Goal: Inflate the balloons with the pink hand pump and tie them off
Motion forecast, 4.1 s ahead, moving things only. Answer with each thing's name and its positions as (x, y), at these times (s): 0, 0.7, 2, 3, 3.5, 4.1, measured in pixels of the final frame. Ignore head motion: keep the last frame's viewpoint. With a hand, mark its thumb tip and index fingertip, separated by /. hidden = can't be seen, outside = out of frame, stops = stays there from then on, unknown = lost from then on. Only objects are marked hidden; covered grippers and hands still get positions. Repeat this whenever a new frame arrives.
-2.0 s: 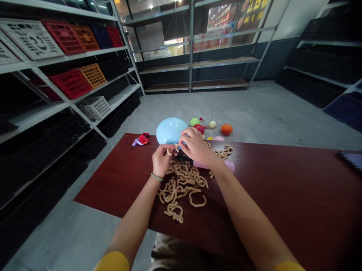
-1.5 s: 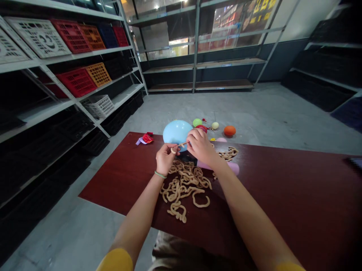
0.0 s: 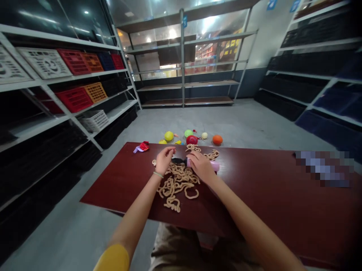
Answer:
lavender balloon: (137, 150) (137, 150) (151, 162) (168, 150) (163, 150) (155, 150)
left hand: (173, 150)/(175, 149) (139, 152)/(136, 149) (149, 165)/(150, 163) (167, 150)/(168, 149) (166, 150)/(165, 149) (162, 148)/(159, 148)
right hand: (191, 160)/(186, 157) (150, 160)/(147, 160) (166, 167)/(163, 168) (202, 169)/(200, 157) (208, 170)/(207, 161) (201, 172)/(197, 160)

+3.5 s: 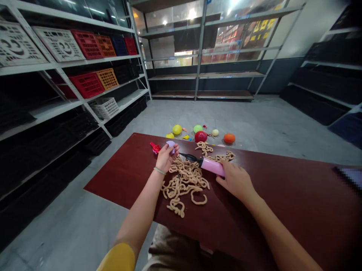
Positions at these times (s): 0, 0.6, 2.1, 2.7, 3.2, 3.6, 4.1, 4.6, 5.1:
lavender balloon: (171, 145) (162, 145) (177, 145) (177, 132) (199, 113) (160, 88) (203, 109) (170, 118) (147, 123)
pink hand pump: (211, 166) (205, 167) (206, 163) (208, 164) (217, 163) (211, 163) (216, 162) (216, 162) (218, 157)
left hand: (174, 146)/(173, 145) (170, 144)/(166, 143) (185, 142)/(187, 142) (185, 128)/(190, 135) (211, 128)/(210, 136) (179, 101)/(183, 113) (214, 126)/(214, 136) (189, 125)/(191, 133) (168, 128)/(168, 131)
right hand: (219, 174)/(220, 164) (212, 176)/(208, 161) (212, 172)/(212, 156) (208, 173)/(213, 161) (213, 170)/(218, 161) (211, 171)/(214, 163) (214, 168)/(219, 159) (219, 169)/(222, 159) (228, 165)/(228, 153)

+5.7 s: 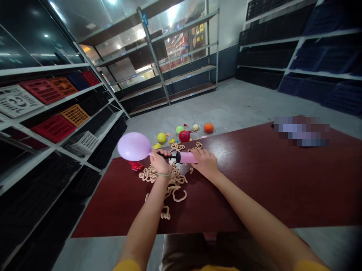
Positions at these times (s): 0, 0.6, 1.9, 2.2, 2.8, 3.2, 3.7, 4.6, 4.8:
lavender balloon: (134, 147) (142, 140) (133, 134) (149, 133) (138, 144) (117, 144) (147, 134) (146, 142) (139, 152)
pink hand pump: (186, 157) (192, 155) (198, 153) (197, 155) (197, 155) (195, 157) (200, 154) (198, 152) (193, 156)
left hand: (159, 149)/(158, 152) (168, 144)/(169, 149) (162, 138)/(164, 143) (172, 141)/(174, 147) (167, 143)/(169, 149) (151, 140)/(155, 146) (173, 139)/(177, 146) (169, 138)/(177, 145) (162, 142)/(171, 145)
right hand: (194, 161)/(192, 151) (195, 159)/(196, 150) (203, 158)/(203, 150) (204, 158)/(204, 150) (203, 158)/(203, 151) (201, 160)/(200, 151) (203, 158)/(205, 151) (204, 157)/(204, 150) (196, 160)/(196, 153)

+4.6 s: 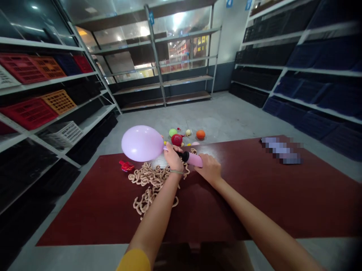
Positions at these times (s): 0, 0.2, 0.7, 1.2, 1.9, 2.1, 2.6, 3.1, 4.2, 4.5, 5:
lavender balloon: (143, 143) (134, 153) (108, 147) (133, 138) (118, 143) (128, 144) (127, 141) (114, 164) (103, 160) (132, 143) (167, 144)
pink hand pump: (193, 159) (187, 163) (180, 164) (186, 162) (187, 162) (184, 163) (181, 162) (172, 168) (178, 168) (178, 170) (173, 174)
left hand: (168, 142)/(174, 150) (160, 145)/(168, 150) (145, 144)/(149, 148) (163, 145)/(167, 150) (158, 144)/(162, 149) (159, 149)/(164, 153) (154, 151)/(159, 153) (143, 157)/(148, 160) (131, 156)/(138, 161) (150, 156)/(153, 164) (166, 166)/(165, 173)
right hand: (198, 164)/(199, 157) (191, 167)/(191, 159) (185, 168)/(186, 159) (189, 167)/(190, 158) (189, 168)/(190, 158) (189, 168)/(189, 159) (185, 165)/(187, 155) (180, 173)/(180, 162) (184, 173)/(186, 161) (182, 175)/(183, 163) (180, 169)/(172, 161)

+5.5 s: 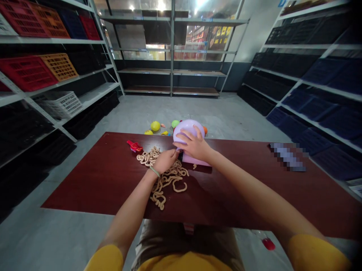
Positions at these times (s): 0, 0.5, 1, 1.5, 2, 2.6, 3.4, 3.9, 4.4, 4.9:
lavender balloon: (189, 133) (198, 133) (202, 125) (188, 132) (189, 137) (186, 139) (176, 126) (165, 127) (171, 130) (170, 133)
beige piece of cord: (179, 188) (179, 188) (179, 188) (179, 188) (190, 154) (173, 136) (171, 142) (169, 139) (166, 137) (170, 137)
left hand: (180, 151)/(176, 160) (181, 148)/(177, 158) (181, 148)/(180, 153) (175, 145)/(175, 149) (175, 146)/(176, 150) (173, 145)/(173, 146) (168, 141)/(170, 143) (166, 141)/(168, 143) (159, 140)/(160, 144) (165, 143)/(164, 139)
right hand: (184, 148)/(175, 146) (187, 146)/(181, 145) (193, 146)/(181, 142) (189, 184)/(183, 184) (193, 140)/(193, 141) (176, 129)/(176, 132) (179, 141)/(178, 143) (176, 137)/(174, 138) (173, 134)/(171, 134) (177, 131)/(175, 131)

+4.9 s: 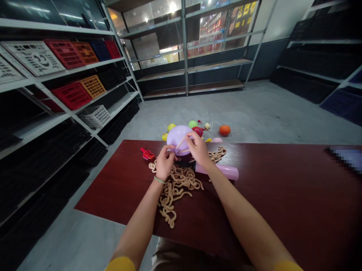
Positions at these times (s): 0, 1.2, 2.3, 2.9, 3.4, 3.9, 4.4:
lavender balloon: (180, 140) (189, 145) (182, 144) (177, 139) (177, 142) (169, 135) (177, 143)
beige piece of cord: (180, 145) (186, 152) (176, 148) (174, 149) stops
left hand: (174, 152)/(174, 147) (185, 157)/(186, 162) (174, 147)/(178, 153) (179, 151)/(177, 153) (173, 151)/(171, 153) (173, 152)/(172, 152) (171, 150)/(172, 149)
right hand: (187, 138)/(185, 138) (182, 141)/(179, 141) (183, 142)/(181, 143) (179, 146)/(176, 148) (177, 152)/(178, 152) (174, 152)/(176, 151) (178, 147)/(180, 149)

